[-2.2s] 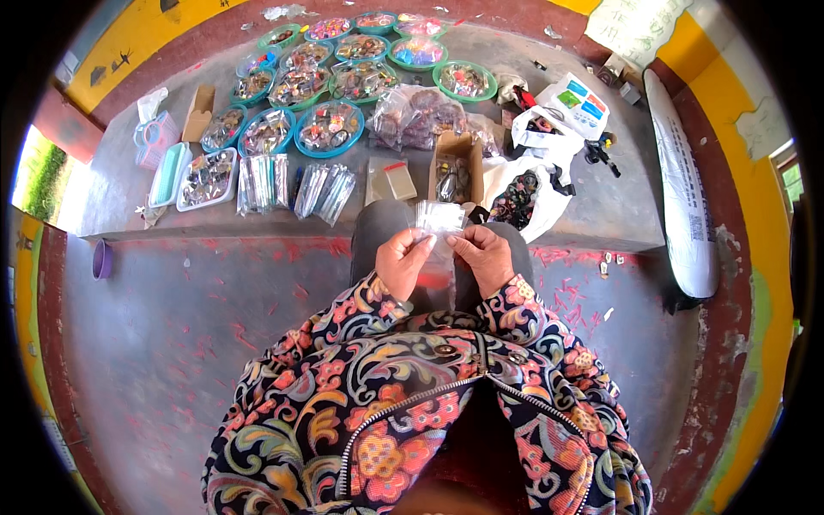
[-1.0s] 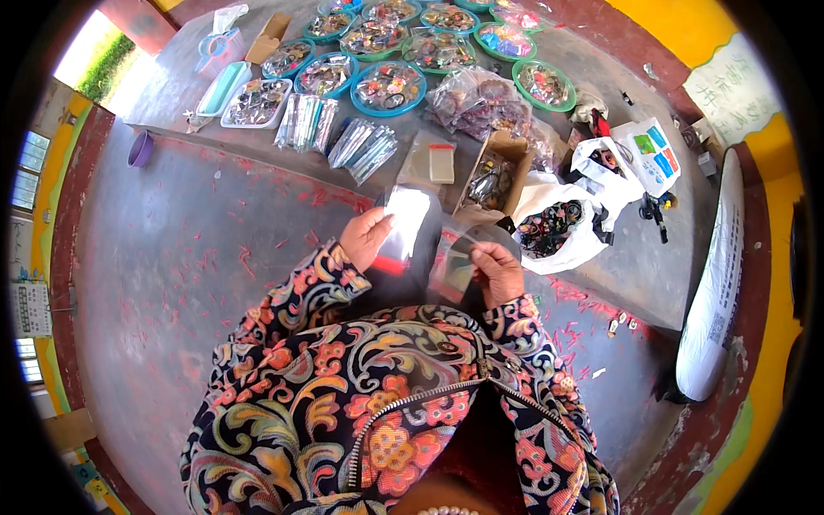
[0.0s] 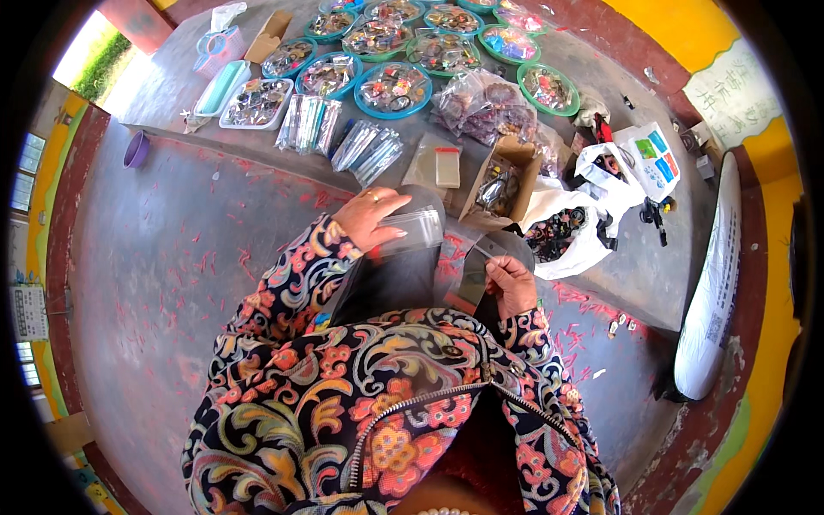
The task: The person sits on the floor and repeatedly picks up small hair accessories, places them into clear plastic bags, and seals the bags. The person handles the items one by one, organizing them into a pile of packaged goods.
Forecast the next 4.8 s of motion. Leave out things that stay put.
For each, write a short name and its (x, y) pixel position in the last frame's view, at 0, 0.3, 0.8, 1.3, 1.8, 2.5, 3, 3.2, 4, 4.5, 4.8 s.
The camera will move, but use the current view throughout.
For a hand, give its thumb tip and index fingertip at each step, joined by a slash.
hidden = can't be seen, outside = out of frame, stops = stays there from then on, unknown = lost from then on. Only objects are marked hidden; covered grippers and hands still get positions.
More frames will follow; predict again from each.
stack of clear plastic bags: (407, 232) (424, 236) (415, 231) (420, 235) (391, 183) (435, 180) (429, 169) stops
clear self-seal plastic bag: (469, 273) (463, 271) (467, 272) (476, 273) (485, 273) (490, 264) (495, 260) (508, 255) (474, 259) (481, 267) (477, 260)
left hand: (397, 234)/(408, 198) (409, 275)/(422, 240) (405, 242)/(398, 211) (407, 243)/(401, 231) (384, 186)/(385, 185) (431, 181)/(426, 180) (414, 158)/(414, 157) (430, 170)/(435, 172) (466, 261)/(472, 263) (472, 268)/(476, 270) (467, 259)/(471, 262)

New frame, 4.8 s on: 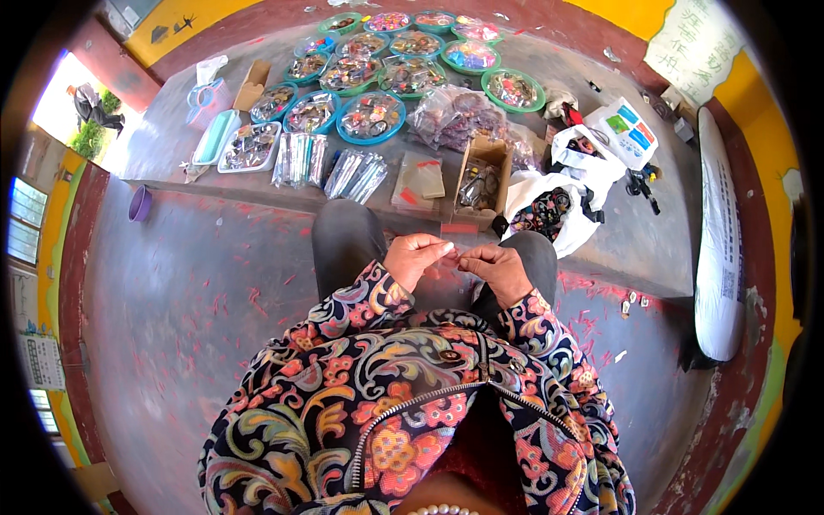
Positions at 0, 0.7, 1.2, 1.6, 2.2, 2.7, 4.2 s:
clear self-seal plastic bag: (457, 245) (461, 238) (457, 251) (456, 260) (457, 248) (462, 250) (470, 265)
left hand: (446, 244)/(453, 248) (450, 248)/(457, 248) (448, 262)/(453, 237) (448, 272)/(445, 266) (449, 251)/(449, 248) (453, 261)/(453, 256) (448, 274)/(460, 262)

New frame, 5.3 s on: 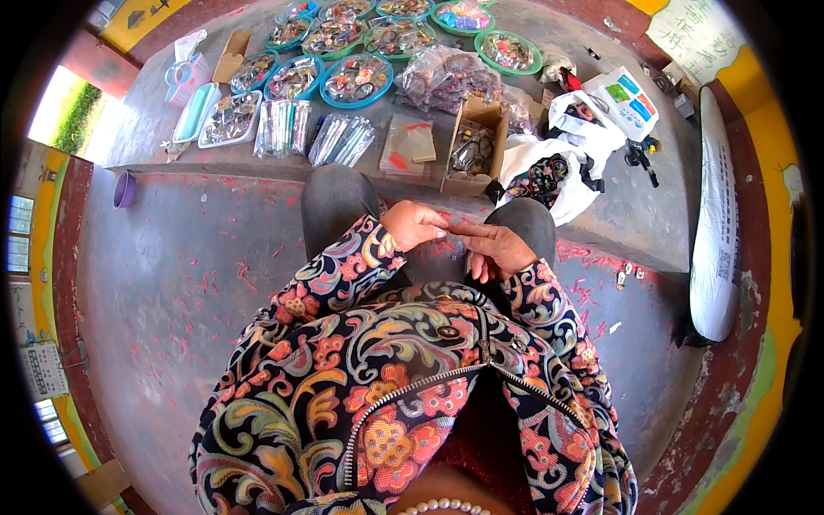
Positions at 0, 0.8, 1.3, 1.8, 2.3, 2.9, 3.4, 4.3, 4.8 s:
clear self-seal plastic bag: (453, 230) (454, 234) (459, 237) (458, 238) (459, 237) (451, 229) (450, 223) (425, 210) (424, 212)
left hand: (441, 231)/(444, 227) (442, 239)/(450, 227) (445, 245)/(455, 229) (439, 243)/(452, 229) (440, 247)/(454, 230) (449, 231)/(450, 214) (448, 219)/(453, 218) (424, 207)/(426, 204) (425, 210)/(426, 210)
right hand: (470, 235)/(454, 235) (463, 239)/(450, 237) (466, 236)/(452, 241) (474, 230)/(454, 240) (476, 229)/(455, 247) (469, 233)/(467, 231) (457, 247)/(459, 237) (546, 207)/(541, 202) (558, 200)/(557, 198)

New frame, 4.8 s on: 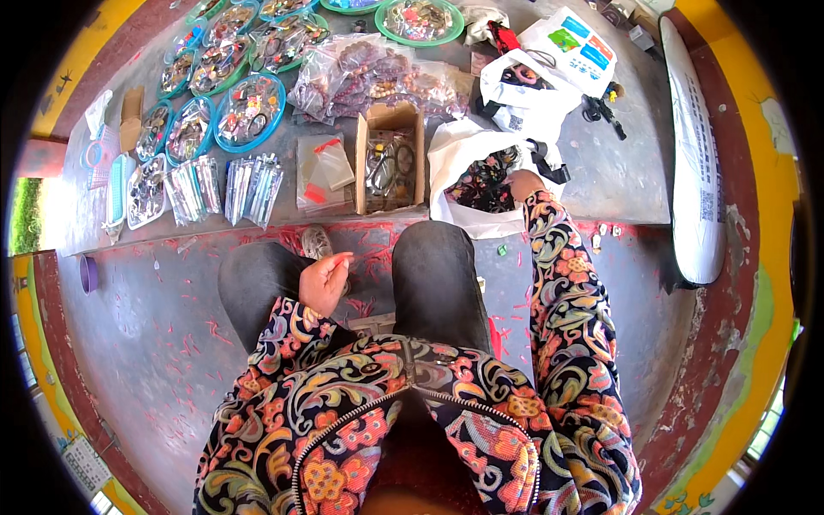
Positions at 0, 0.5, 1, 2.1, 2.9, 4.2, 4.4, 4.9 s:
clear self-seal plastic bag: (346, 263) (349, 265) (353, 264) (375, 315) (383, 315) (379, 313) (376, 309) (373, 307)
purple hair tie: hidden hidden (509, 185) (374, 320) (386, 320) (384, 311) (380, 304) (375, 300)
left hand: (345, 262)/(348, 257) (349, 265)/(353, 258) (352, 264)/(355, 258) (370, 303)/(375, 295) (379, 303)/(393, 297) (377, 314)/(390, 297) (374, 307)/(384, 288) (378, 308)/(382, 290)
right hand: (512, 183)/(510, 179) (507, 181)/(511, 179) (518, 182)/(522, 178) (401, 319)/(398, 312) (396, 318)/(395, 311) (392, 311)/(385, 297) (386, 305)/(386, 288) (389, 299)/(392, 300)

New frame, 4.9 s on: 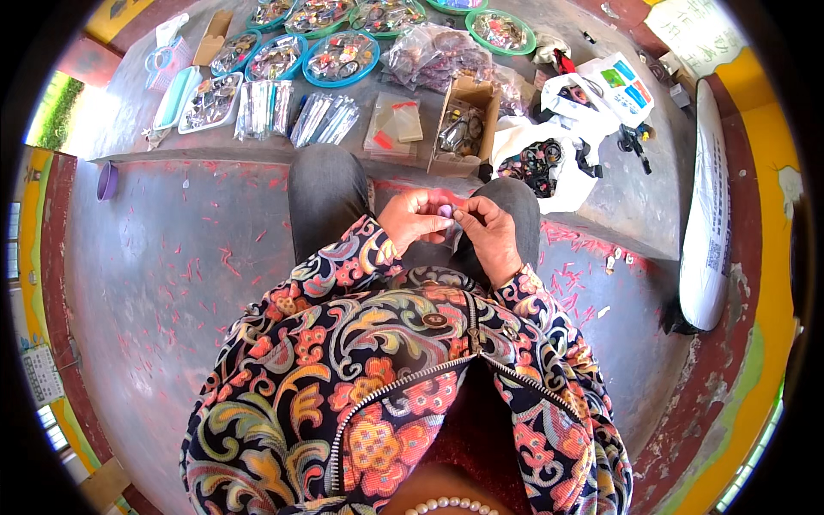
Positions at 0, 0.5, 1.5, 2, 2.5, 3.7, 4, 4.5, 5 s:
left hand: (447, 218)/(453, 207) (446, 207)/(451, 199) (443, 187)/(456, 186) (445, 187)/(459, 186) (445, 192)/(461, 190) (449, 210)/(458, 201) (445, 206)/(456, 201) (442, 197)/(452, 197) (443, 192)/(457, 194)
right hand: (457, 215)/(460, 216) (461, 209)/(459, 195) (478, 193)/(471, 192) (476, 191)/(471, 190) (485, 192)/(477, 192) (465, 207)/(463, 195) (468, 204)/(469, 190) (480, 193)/(473, 193) (484, 192)/(475, 195)

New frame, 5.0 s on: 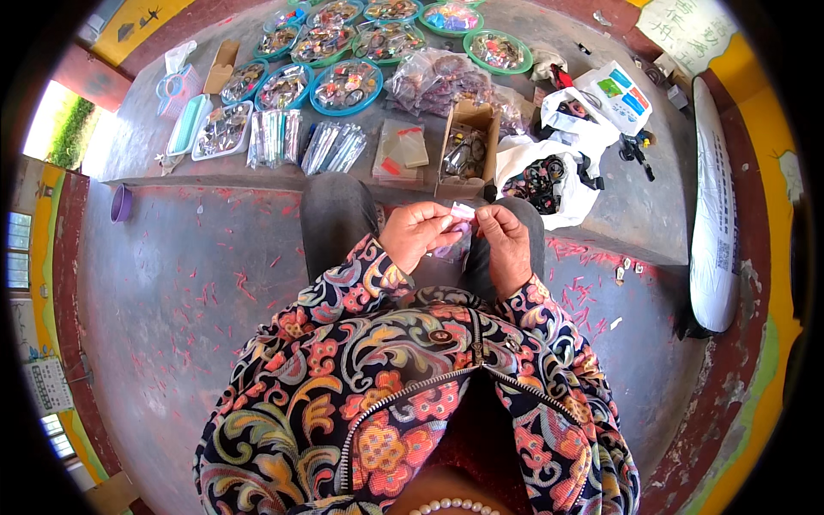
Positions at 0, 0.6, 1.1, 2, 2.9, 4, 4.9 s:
clear self-seal plastic bag: (455, 234) (450, 235) (450, 239) (451, 243) (443, 238) (436, 237) (458, 233)
purple hair tie: (457, 233) (452, 230) (452, 236) (451, 247) (444, 235) (438, 235) (461, 228)
left hand: (445, 216)/(458, 218) (444, 214)/(457, 211) (446, 222)/(457, 207) (449, 220)/(456, 211) (436, 211)/(447, 213) (427, 211)/(439, 215) (451, 209)/(460, 208)
right hand: (483, 213)/(476, 217) (476, 219)/(481, 207) (465, 222)/(468, 211) (464, 219)/(466, 214) (513, 214)/(511, 215) (612, 272)/(606, 274) (477, 219)/(476, 217)

